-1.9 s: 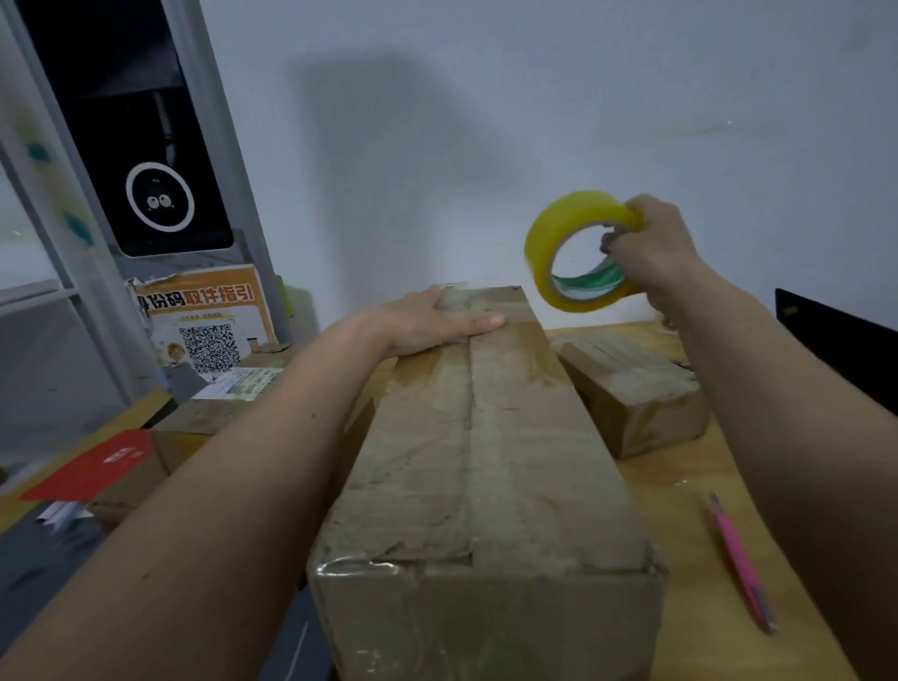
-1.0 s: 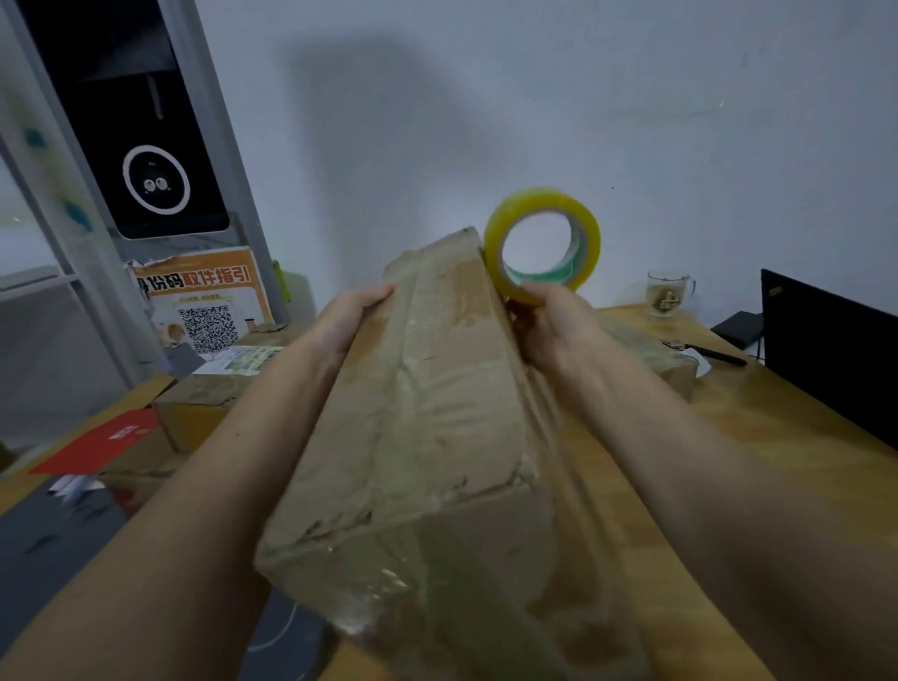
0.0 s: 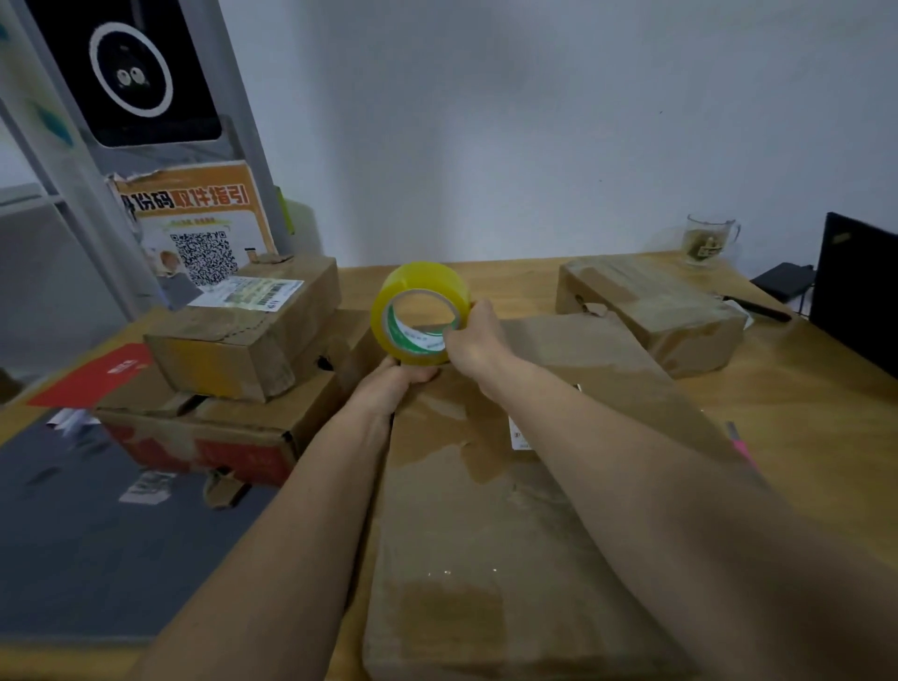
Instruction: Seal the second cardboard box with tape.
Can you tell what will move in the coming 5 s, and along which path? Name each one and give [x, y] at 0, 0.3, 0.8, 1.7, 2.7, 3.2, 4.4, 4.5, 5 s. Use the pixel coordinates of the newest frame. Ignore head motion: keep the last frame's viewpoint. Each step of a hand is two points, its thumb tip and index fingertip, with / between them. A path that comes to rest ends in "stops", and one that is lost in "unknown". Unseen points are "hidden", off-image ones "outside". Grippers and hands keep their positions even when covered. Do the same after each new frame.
large cardboard box with shipping label: [526, 491] [538, 492] [562, 493] [562, 492] [589, 487] [587, 491] [578, 487] [579, 490] [528, 488]
yellow tape roll: [421, 315] [445, 311] [528, 305] [517, 308] [579, 305] [659, 304] [693, 353] [694, 351] [653, 308]
left hand: [440, 373]/[432, 350] [440, 372]/[411, 347] [437, 363]/[395, 327] [543, 380]/[479, 336] [614, 376]/[535, 329] [612, 378]/[530, 327] [660, 382]/[582, 331] [657, 377]/[593, 334] [471, 342]/[423, 340]
right hand: [454, 330]/[462, 316] [486, 324]/[476, 313] [559, 309]/[555, 288] [535, 319]/[539, 315] [590, 313]/[601, 305] [697, 306]/[707, 300] [705, 367]/[716, 365] [703, 365]/[714, 367] [660, 335]/[675, 287]

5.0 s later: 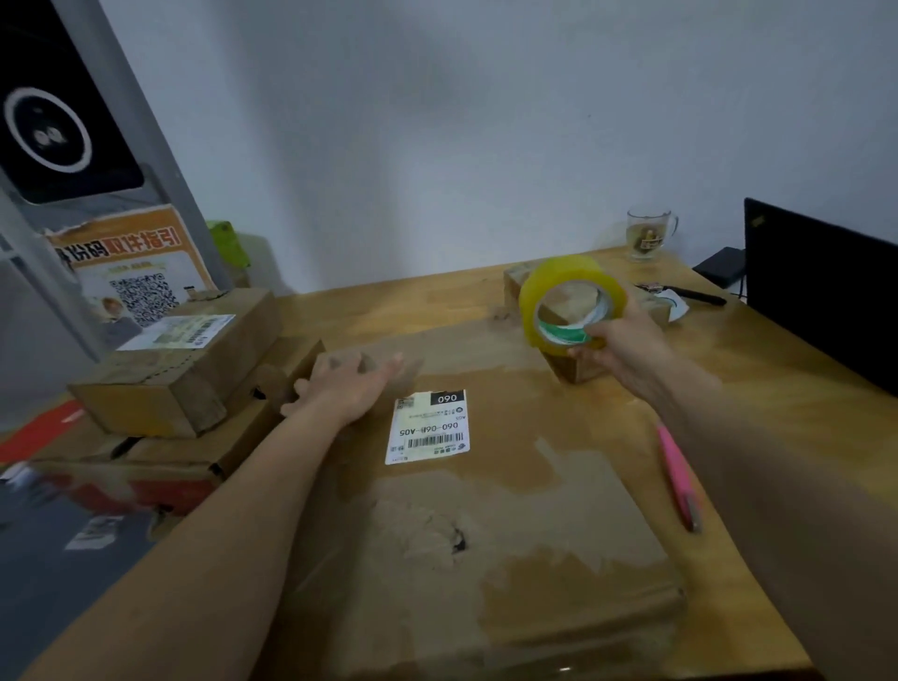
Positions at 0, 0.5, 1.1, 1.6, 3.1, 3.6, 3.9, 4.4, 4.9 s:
large cardboard box with shipping label: [470, 491] [492, 503] [493, 499] [468, 487] [374, 415] [346, 418] [304, 419] [282, 428] [380, 428]
yellow tape roll: [571, 306] [611, 302] [635, 361] [606, 317] [450, 188] [460, 257] [441, 251] [434, 253] [421, 168]
left hand: [400, 356]/[361, 358] [438, 369]/[375, 349] [451, 369]/[377, 352] [389, 356]/[355, 349] [329, 249]/[339, 215] [309, 254]/[347, 225] [407, 231]/[387, 251] [387, 264]/[372, 285] [347, 232]/[343, 249]
right hand: [577, 331]/[591, 283] [622, 319]/[637, 298] [617, 389]/[625, 385] [573, 346]/[562, 344] [501, 171]/[478, 137] [502, 242]/[491, 217] [483, 233]/[473, 201] [474, 237]/[465, 203] [458, 149]/[461, 131]

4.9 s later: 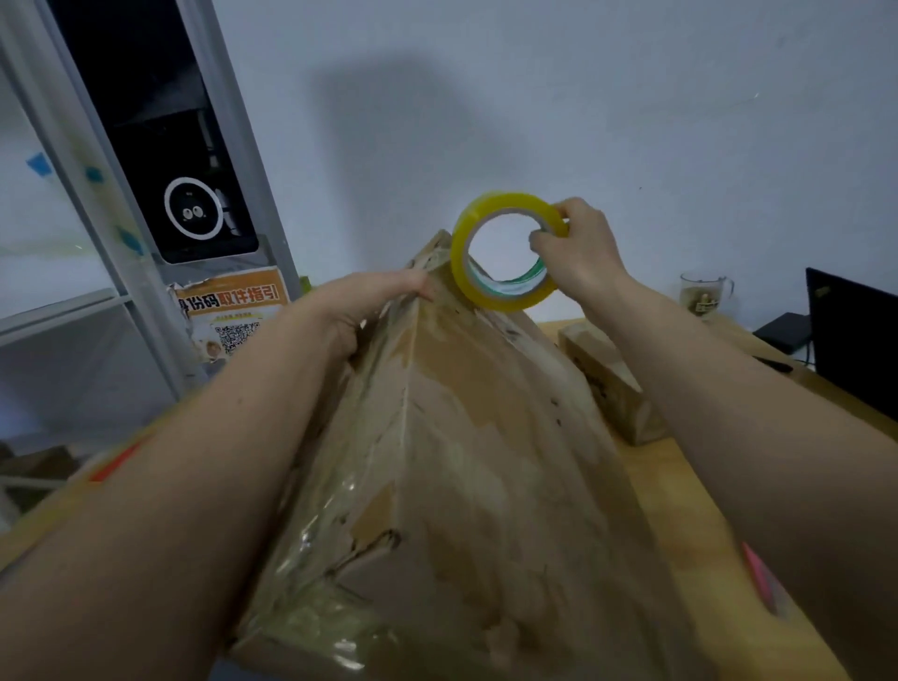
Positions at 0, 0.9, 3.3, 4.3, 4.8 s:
large cardboard box with shipping label: [463, 477] [534, 571] [625, 573] [639, 568] [687, 626]
yellow tape roll: [508, 251] [462, 414] [499, 490] stops
pink utility knife: [758, 573] hidden [782, 488] [598, 486] [602, 648]
left hand: [443, 302]/[439, 316] [455, 465]/[431, 420] [508, 463]/[483, 466] [471, 458]/[432, 439] [501, 541]/[440, 472]
right hand: [536, 233]/[539, 219] [517, 387]/[509, 383] [749, 446]/[772, 487] [575, 451]/[602, 463] [561, 577]/[638, 594]

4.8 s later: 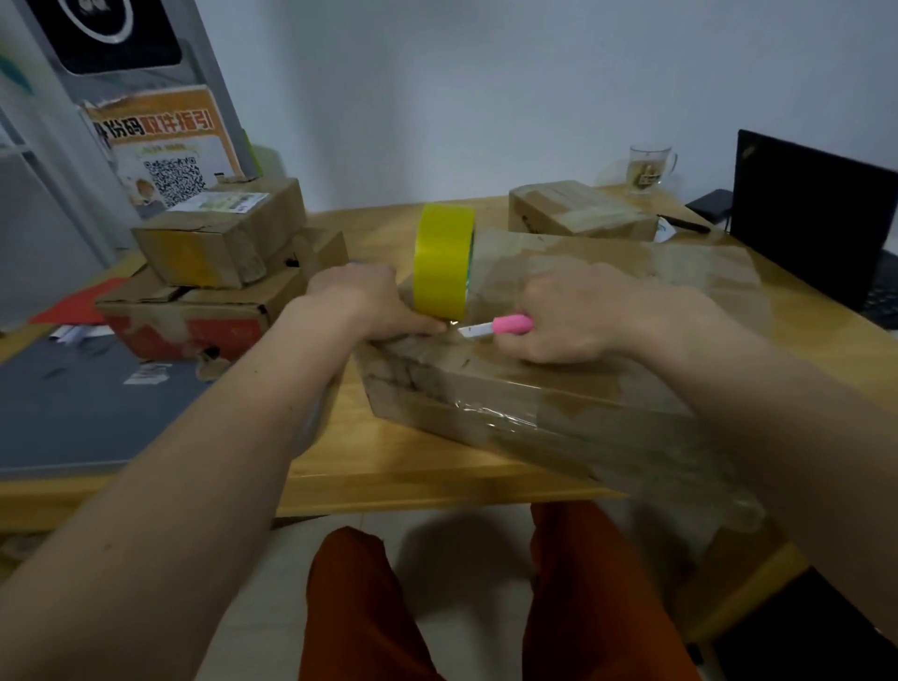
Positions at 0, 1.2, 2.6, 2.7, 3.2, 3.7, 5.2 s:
yellow tape roll: [445, 261] [418, 218] [429, 214] [430, 215] [427, 212] [367, 197] [649, 186]
pink utility knife: [511, 326] [474, 219] [454, 289] [452, 288] [492, 295] [429, 312] [775, 231]
left hand: [443, 326]/[391, 284] [456, 265]/[455, 225] [452, 233]/[433, 202] [455, 234]/[432, 202] [449, 230]/[420, 200] [387, 197]/[367, 192] [648, 182]/[633, 193]
right hand: [489, 327]/[547, 333] [423, 256]/[447, 239] [465, 279]/[449, 282] [462, 275]/[453, 279] [504, 277]/[490, 282] [432, 316]/[432, 313] [776, 257]/[770, 241]

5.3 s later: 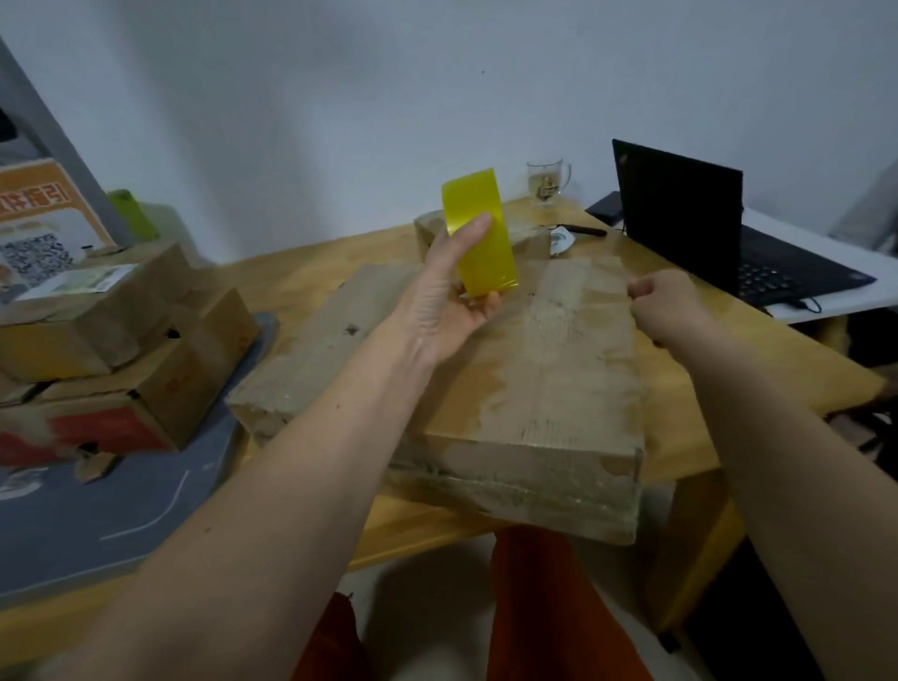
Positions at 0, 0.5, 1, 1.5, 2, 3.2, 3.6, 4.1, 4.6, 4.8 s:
large cardboard box with shipping label: [477, 382] [477, 382] [477, 382] [477, 382] [477, 382] [484, 385] [481, 384] [503, 361] [511, 255] [509, 236]
yellow tape roll: [480, 232] [453, 259] [459, 285] [338, 306] [261, 456] [237, 491] [259, 483] [259, 342] [308, 137] [313, 123]
left hand: [489, 224]/[483, 229] [468, 259]/[461, 249] [424, 356]/[461, 303] [286, 370]/[298, 358] [225, 442]/[222, 448] [240, 416]/[257, 405] [229, 382]/[305, 405] [242, 337]/[274, 374] [329, 332]/[305, 282] [328, 319]/[248, 158]
right hand: [638, 299]/[622, 303] [621, 320]/[606, 327] [481, 266]/[455, 235] [386, 299]/[352, 257] [239, 534]/[242, 471] [249, 558]/[237, 473] [293, 531]/[294, 436] [268, 399]/[330, 313] [329, 129]/[364, 131] [330, 109]/[362, 117]

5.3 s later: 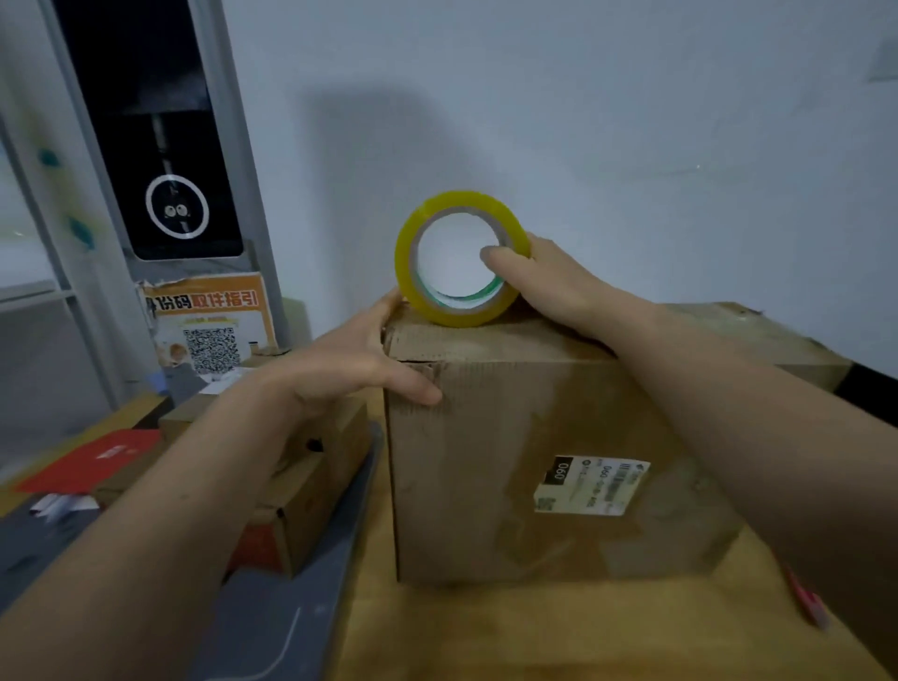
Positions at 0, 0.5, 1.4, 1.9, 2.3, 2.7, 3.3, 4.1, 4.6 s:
large cardboard box with shipping label: [589, 442] [537, 436] [528, 446] [550, 447] [554, 450] [558, 453] [563, 445] [568, 450] [574, 448]
yellow tape roll: [462, 258] [429, 280] [477, 280] [476, 280] [474, 281] [521, 272] [516, 273] [571, 273] [620, 268]
left hand: [441, 403]/[446, 303] [428, 376]/[417, 310] [411, 379]/[390, 329] [374, 308]/[423, 347] [499, 367]/[447, 309] [496, 366]/[427, 324] [534, 374]/[463, 318] [584, 374]/[511, 322] [602, 373]/[537, 325]
right hand: [478, 253]/[492, 276] [452, 285]/[462, 292] [495, 272]/[478, 252] [496, 296]/[485, 263] [499, 285]/[488, 257] [548, 262]/[543, 245] [546, 265]/[535, 249] [594, 276]/[586, 264] [627, 290]/[633, 281]

